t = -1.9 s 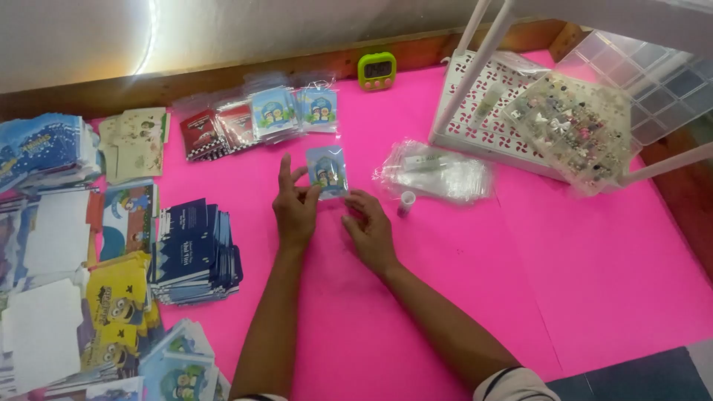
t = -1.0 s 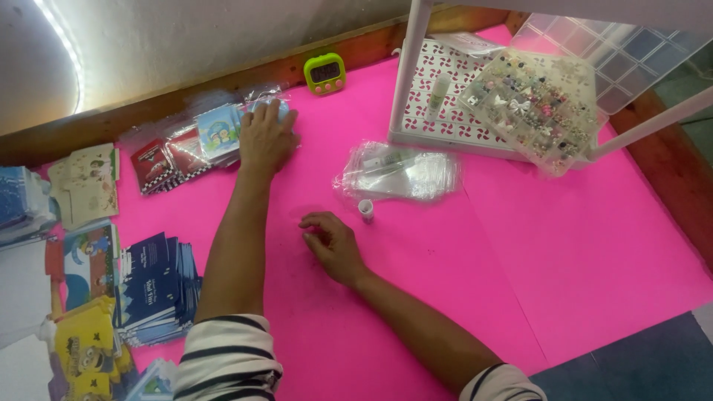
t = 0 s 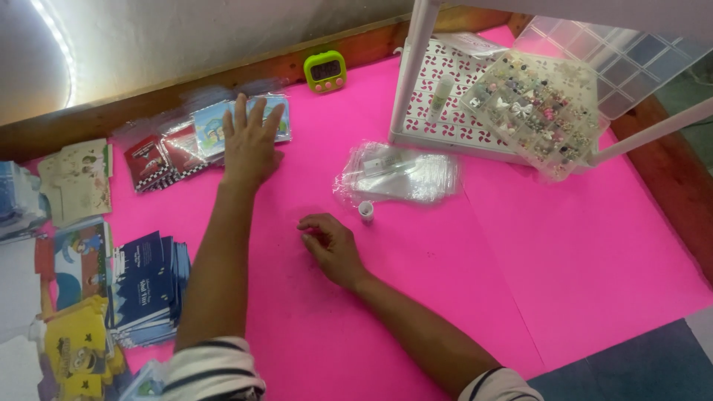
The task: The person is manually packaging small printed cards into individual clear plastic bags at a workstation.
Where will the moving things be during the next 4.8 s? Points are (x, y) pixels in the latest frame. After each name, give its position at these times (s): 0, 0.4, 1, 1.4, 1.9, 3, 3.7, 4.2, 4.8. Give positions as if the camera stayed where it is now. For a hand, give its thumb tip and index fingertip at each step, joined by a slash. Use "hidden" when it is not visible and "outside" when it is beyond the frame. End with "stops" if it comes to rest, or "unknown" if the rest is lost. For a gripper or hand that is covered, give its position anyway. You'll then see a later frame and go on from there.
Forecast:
blue cartoon card with white back: outside outside outside outside outside (286, 248) (291, 257) (288, 257) (299, 263)
glue stick: (367, 213) (367, 213) (367, 213) (367, 213) (367, 213) (367, 213) (367, 213) (358, 210) (320, 214)
left hand: (278, 153)/(280, 109) (277, 259)/(273, 243) (204, 362)/(152, 346) (190, 393)/(170, 370) (200, 399)/(169, 389) (263, 229)/(246, 208) (271, 222)/(274, 222) (263, 220)/(267, 213) (242, 233)/(235, 205)
right hand: (306, 234)/(299, 225) (299, 239)/(294, 232) (299, 245)/(292, 240) (297, 245)/(291, 242) (296, 245)/(291, 241) (305, 235)/(311, 207) (336, 229)/(351, 222) (346, 215)/(363, 191) (315, 226)/(333, 201)

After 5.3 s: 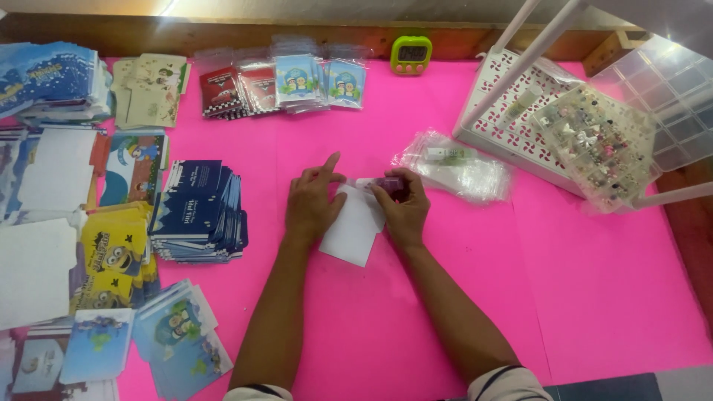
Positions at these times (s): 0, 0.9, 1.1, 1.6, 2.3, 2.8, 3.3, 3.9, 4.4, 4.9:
blue cartoon card with white back: (353, 224) (355, 229) (355, 229) (348, 232) (348, 232) (354, 229) (356, 232) (357, 220) (341, 231) (337, 231)
glue stick: (380, 184) (379, 186) (386, 190) (359, 195) (353, 187) (381, 175) (395, 167) stops
left hand: (341, 193)/(339, 155) (345, 198)/(341, 155) (345, 198)/(343, 157) (306, 185)/(293, 143) (311, 187)/(301, 144) (357, 197)/(356, 169) (354, 189)/(354, 190) (335, 184)/(342, 183) (334, 186)/(341, 184) (353, 189)/(333, 155)
right hand: (371, 186)/(393, 171) (373, 192)/(372, 171) (383, 198)/(377, 179) (353, 205)/(357, 185) (348, 189)/(346, 177) (386, 190)/(385, 171) (387, 181)/(397, 164) (387, 181)/(390, 180) (353, 208)/(346, 201) (351, 211)/(349, 202)

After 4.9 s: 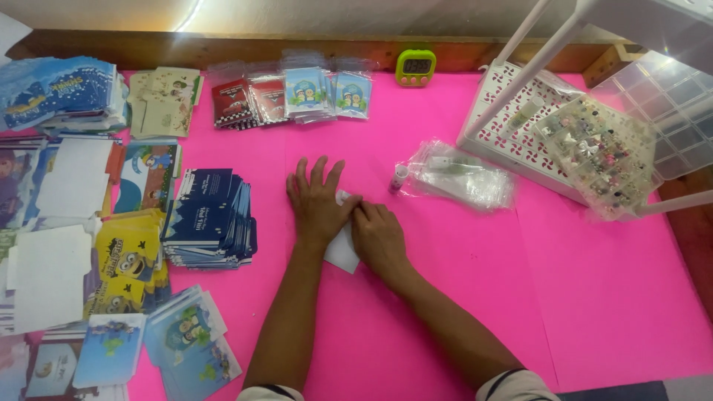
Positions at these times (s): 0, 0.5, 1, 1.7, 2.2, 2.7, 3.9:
left hand: (359, 197)/(340, 164) (329, 180)/(322, 172) (349, 208)/(342, 200) (346, 209)/(353, 200) (342, 209)/(346, 210) (332, 217)/(334, 215) (321, 234)/(323, 210)
right hand: (357, 218)/(355, 210) (352, 228)/(365, 217) (358, 220)/(367, 207) (370, 215)/(361, 202) (369, 217)/(364, 203) (356, 218)/(363, 201) (343, 226)/(338, 210)

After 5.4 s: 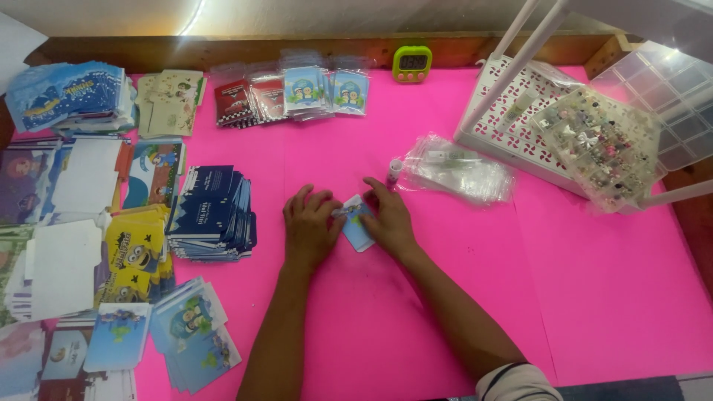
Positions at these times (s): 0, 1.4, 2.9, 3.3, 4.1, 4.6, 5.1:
blue cartoon card with white back: (356, 223) (349, 194) (345, 181) (347, 183) (346, 203) (341, 207) (335, 194)
clear plastic bag: hidden hidden hidden (455, 166) (353, 207) (352, 222) (350, 230)
left hand: (342, 217)/(338, 207) (326, 200)/(328, 194) (328, 169)/(329, 171) (329, 170)/(332, 172) (342, 189)/(346, 197) (350, 195)/(344, 201) (337, 181)/(333, 189)
right hand: (364, 217)/(365, 180) (352, 204)/(349, 201) (434, 174)/(440, 173) (444, 166)/(444, 166) (350, 213)/(360, 188) (366, 201)/(369, 183) (354, 211)/(351, 204)

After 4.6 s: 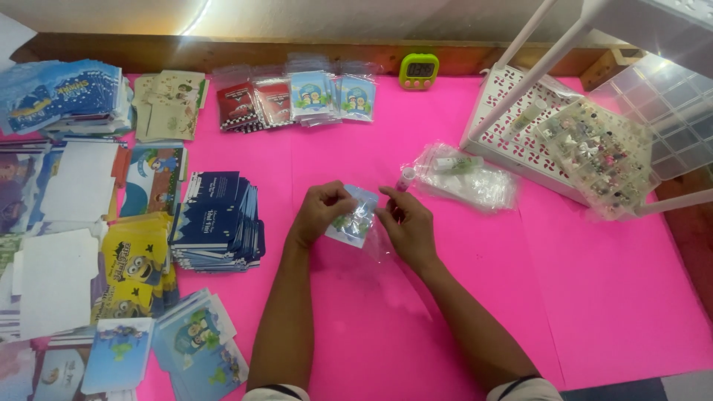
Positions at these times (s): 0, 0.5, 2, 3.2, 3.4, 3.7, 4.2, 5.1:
blue cartoon card with white back: (352, 216) (346, 203) (347, 189) (369, 226) (372, 227) (371, 227) (374, 234) (373, 239)
left hand: (361, 204)/(355, 210) (348, 189)/(343, 197) (332, 186)/(332, 164) (364, 197)/(366, 196) (372, 210)/(368, 197) (371, 210)/(368, 196) (370, 211)/(370, 203) (375, 217)/(374, 208)
right hand: (377, 210)/(380, 191) (364, 220)/(360, 212) (368, 206)/(365, 204) (377, 207)/(382, 189) (379, 203)/(382, 190) (384, 197)/(383, 195) stops

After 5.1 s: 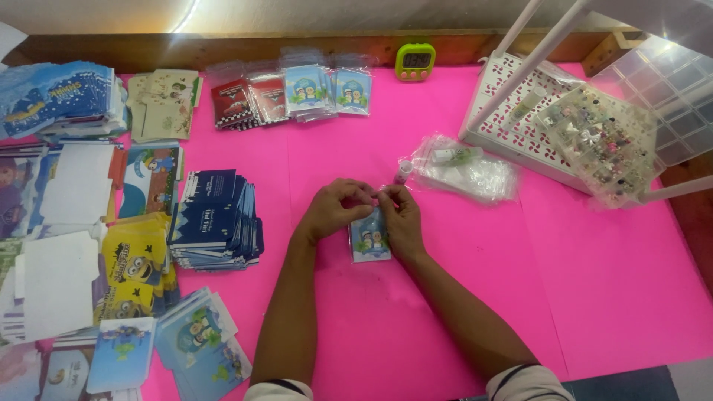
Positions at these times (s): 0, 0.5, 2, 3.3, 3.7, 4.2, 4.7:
blue cartoon card with white back: (370, 235) (360, 201) (361, 87) stops
clear plastic bag: (370, 232) (359, 198) (364, 82) stops
blue cartoon card with white back: (204, 346) (204, 346) (204, 346) (188, 327) (188, 328) (362, 215) (356, 199)
left hand: (373, 212)/(372, 203) (348, 181)/(336, 156) (341, 90)/(344, 90) (230, 325)/(185, 321) (220, 333)/(212, 317) (333, 214)/(314, 183) (335, 174)/(338, 158)
right hand: (380, 193)/(380, 193) (377, 204)/(386, 183) (368, 207)/(363, 198) (364, 210)/(359, 203) (364, 210)/(359, 204) (384, 201)/(377, 183) (376, 204)/(380, 185)

